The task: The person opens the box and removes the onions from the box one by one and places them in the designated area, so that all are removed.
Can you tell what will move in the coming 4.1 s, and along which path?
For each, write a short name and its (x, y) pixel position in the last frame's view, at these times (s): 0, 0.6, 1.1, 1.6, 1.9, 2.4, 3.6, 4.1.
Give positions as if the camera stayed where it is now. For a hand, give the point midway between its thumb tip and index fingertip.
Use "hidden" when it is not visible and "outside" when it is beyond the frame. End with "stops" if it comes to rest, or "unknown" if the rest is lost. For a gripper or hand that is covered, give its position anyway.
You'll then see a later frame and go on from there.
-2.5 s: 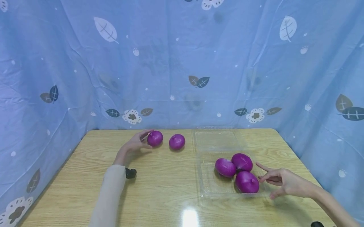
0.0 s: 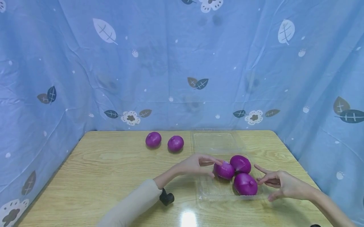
purple onion: (225, 170) (225, 170) (224, 168) (221, 162) (219, 166) (218, 171) (215, 167) (212, 165)
left hand: (219, 171) (220, 161) (228, 169) (228, 166) (228, 169) (222, 167) (221, 161) (216, 162)

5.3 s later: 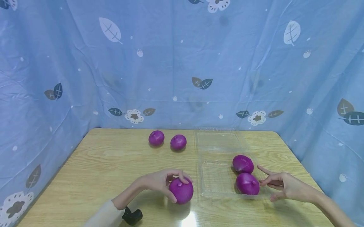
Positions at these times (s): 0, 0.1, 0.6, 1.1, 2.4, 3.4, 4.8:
purple onion: (181, 190) (176, 186) (155, 167) (135, 148) (130, 140) stops
left hand: (181, 195) (176, 190) (156, 169) (136, 150) (131, 140) (118, 139) (178, 175)

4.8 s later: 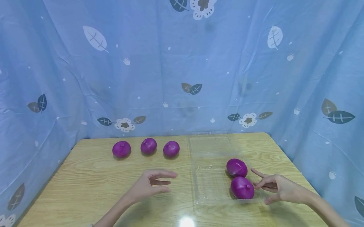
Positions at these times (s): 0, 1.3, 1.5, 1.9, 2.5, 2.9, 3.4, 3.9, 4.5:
purple onion: (242, 188) (242, 188) (242, 188) (242, 189) (236, 187) (236, 186) (228, 180) (210, 192) (179, 211)
left hand: (171, 183) (241, 183) (245, 185) (248, 189) (244, 183) (244, 180) (238, 182) (219, 197) (186, 216)

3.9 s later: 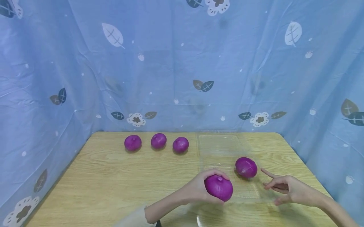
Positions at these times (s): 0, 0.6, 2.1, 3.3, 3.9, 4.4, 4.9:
purple onion: (219, 189) (188, 204) (177, 168) stops
left hand: (228, 195) (195, 210) (181, 170) (174, 169) (166, 164) (159, 161) (187, 168)

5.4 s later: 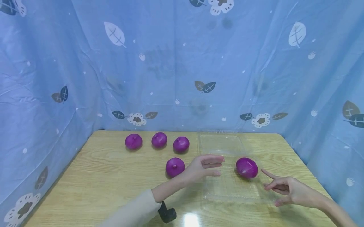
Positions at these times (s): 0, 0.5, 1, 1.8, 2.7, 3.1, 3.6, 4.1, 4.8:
purple onion: (247, 168) (247, 168) (246, 170) (246, 181) (236, 173) (226, 170) (218, 167) (218, 168) (207, 181)
left hand: (223, 166) (246, 160) (254, 165) (249, 180) (242, 166) (231, 167) (222, 158) (226, 167) (214, 188)

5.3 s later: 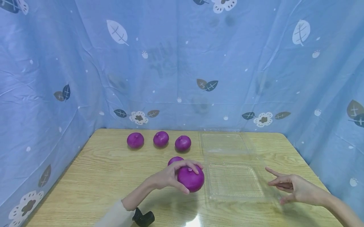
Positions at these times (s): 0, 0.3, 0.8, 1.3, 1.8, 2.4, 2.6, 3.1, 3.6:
purple onion: (191, 178) (174, 173) (153, 168) (150, 169) (152, 164) (154, 164) (152, 164) (153, 163) hidden
left hand: (195, 184) (177, 176) (155, 174) (152, 176) (154, 171) (159, 168) (158, 166) (156, 165) unknown

